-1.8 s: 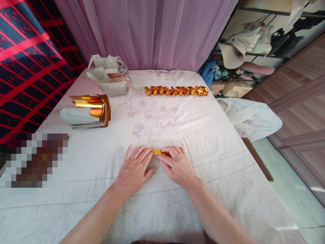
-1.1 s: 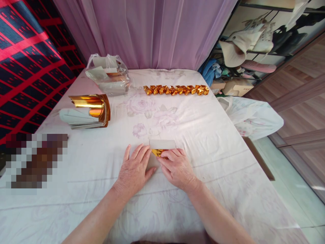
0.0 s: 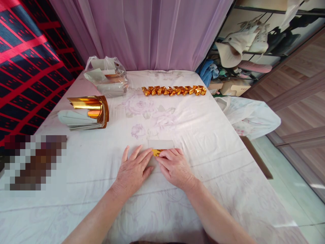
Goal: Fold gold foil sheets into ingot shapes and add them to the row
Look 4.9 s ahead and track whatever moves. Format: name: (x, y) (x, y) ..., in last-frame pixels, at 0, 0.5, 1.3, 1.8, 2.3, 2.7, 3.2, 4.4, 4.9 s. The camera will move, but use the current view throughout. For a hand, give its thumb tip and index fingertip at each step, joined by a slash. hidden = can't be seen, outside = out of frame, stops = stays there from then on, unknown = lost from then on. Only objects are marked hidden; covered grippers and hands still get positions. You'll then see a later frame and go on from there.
left hand: (151, 164)/(153, 152) (150, 165)/(154, 153) (152, 166)/(156, 158) (149, 162)/(151, 155) (150, 165)/(157, 157) (151, 166)/(156, 158) (152, 165)/(156, 159) stops
right hand: (160, 162)/(154, 160) (160, 161)/(156, 160) (170, 160)/(165, 154) (164, 159)/(161, 156) (162, 158)/(160, 156) (161, 162)/(160, 157) (162, 157)/(160, 156) (163, 157)/(160, 157) unknown

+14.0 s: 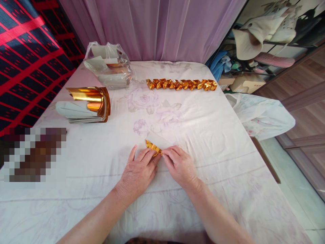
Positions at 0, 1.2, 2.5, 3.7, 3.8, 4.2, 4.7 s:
left hand: (156, 165)/(161, 155) (152, 167)/(158, 158) (152, 164)/(158, 159) (150, 164)/(158, 158) (150, 163)/(158, 158) (147, 160)/(156, 154) (146, 154)/(150, 143)

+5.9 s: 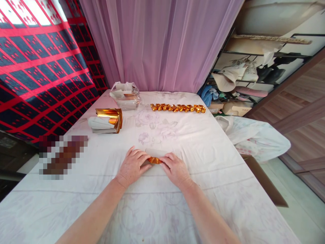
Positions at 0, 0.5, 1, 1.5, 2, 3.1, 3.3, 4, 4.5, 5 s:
left hand: (150, 163)/(151, 158) (148, 162)/(151, 162) (149, 161)/(151, 162) (150, 160)/(149, 163) (149, 160)/(148, 163) (148, 158)/(146, 162) (148, 158)/(146, 162) (149, 159)/(147, 161) (149, 160)/(146, 163) (149, 160)/(145, 164)
right hand: (162, 162)/(158, 160) (163, 163)/(159, 162) (164, 161)/(161, 162) (165, 161)/(163, 164) (165, 162)/(163, 165) (164, 159)/(165, 162) stops

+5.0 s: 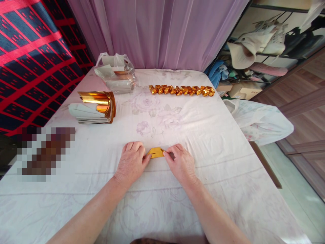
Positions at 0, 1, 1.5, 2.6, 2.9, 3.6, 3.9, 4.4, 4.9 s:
left hand: (149, 154)/(144, 158) (152, 155)/(152, 155) (151, 154)/(152, 154) (144, 156)/(149, 158) (143, 154)/(148, 155) (143, 153)/(150, 147) (142, 152)/(150, 143) (150, 159)/(156, 157) (149, 160)/(153, 159)
right hand: (166, 151)/(167, 154) (159, 154)/(164, 154) (166, 154)/(165, 153) (175, 157)/(166, 150) (175, 154)/(167, 148) (173, 158)/(161, 152) (168, 157)/(160, 155) (164, 159)/(159, 160) (162, 162)/(156, 161)

